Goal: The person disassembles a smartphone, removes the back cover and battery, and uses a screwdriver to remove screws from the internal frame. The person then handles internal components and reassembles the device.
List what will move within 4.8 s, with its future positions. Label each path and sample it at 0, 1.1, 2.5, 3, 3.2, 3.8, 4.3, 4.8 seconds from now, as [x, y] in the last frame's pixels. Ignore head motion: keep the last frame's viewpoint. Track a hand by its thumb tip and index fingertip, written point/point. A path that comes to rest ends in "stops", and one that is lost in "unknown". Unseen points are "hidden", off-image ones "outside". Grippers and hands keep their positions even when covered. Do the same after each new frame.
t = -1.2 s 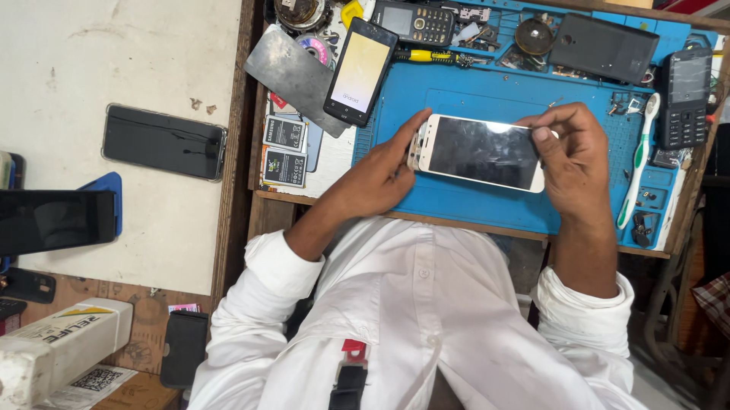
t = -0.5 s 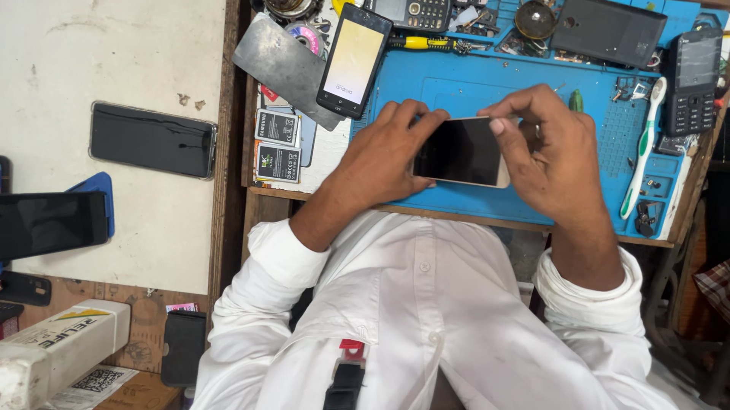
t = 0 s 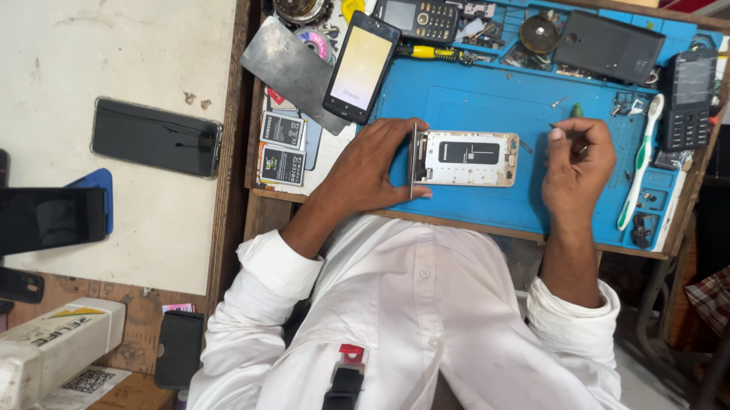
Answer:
left hand: [426, 197]/[422, 125] [428, 196]/[420, 132] [429, 194]/[424, 161] [428, 195]/[426, 142] [430, 194]/[424, 137] [430, 193]/[424, 146] [433, 193]/[425, 152] [424, 182]/[422, 123]
right hand: [557, 125]/[559, 128] [527, 136]/[528, 131] [526, 151]/[523, 138] [523, 158]/[522, 145] [521, 149]/[520, 137] [519, 190]/[519, 183] [511, 189]/[511, 183] [532, 179]/[530, 170]

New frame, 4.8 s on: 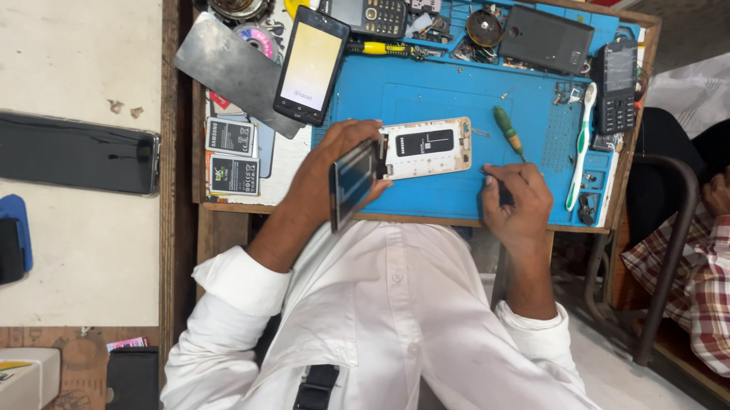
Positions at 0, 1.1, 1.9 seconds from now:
white smartphone with lift-up screen: [423, 149] [415, 165] [416, 165]
left hand: [387, 188]/[379, 128] [380, 196]/[375, 142] [380, 198]/[377, 143]
right hand: [491, 175]/[488, 166] [465, 186]/[468, 181] [461, 187]/[465, 183]

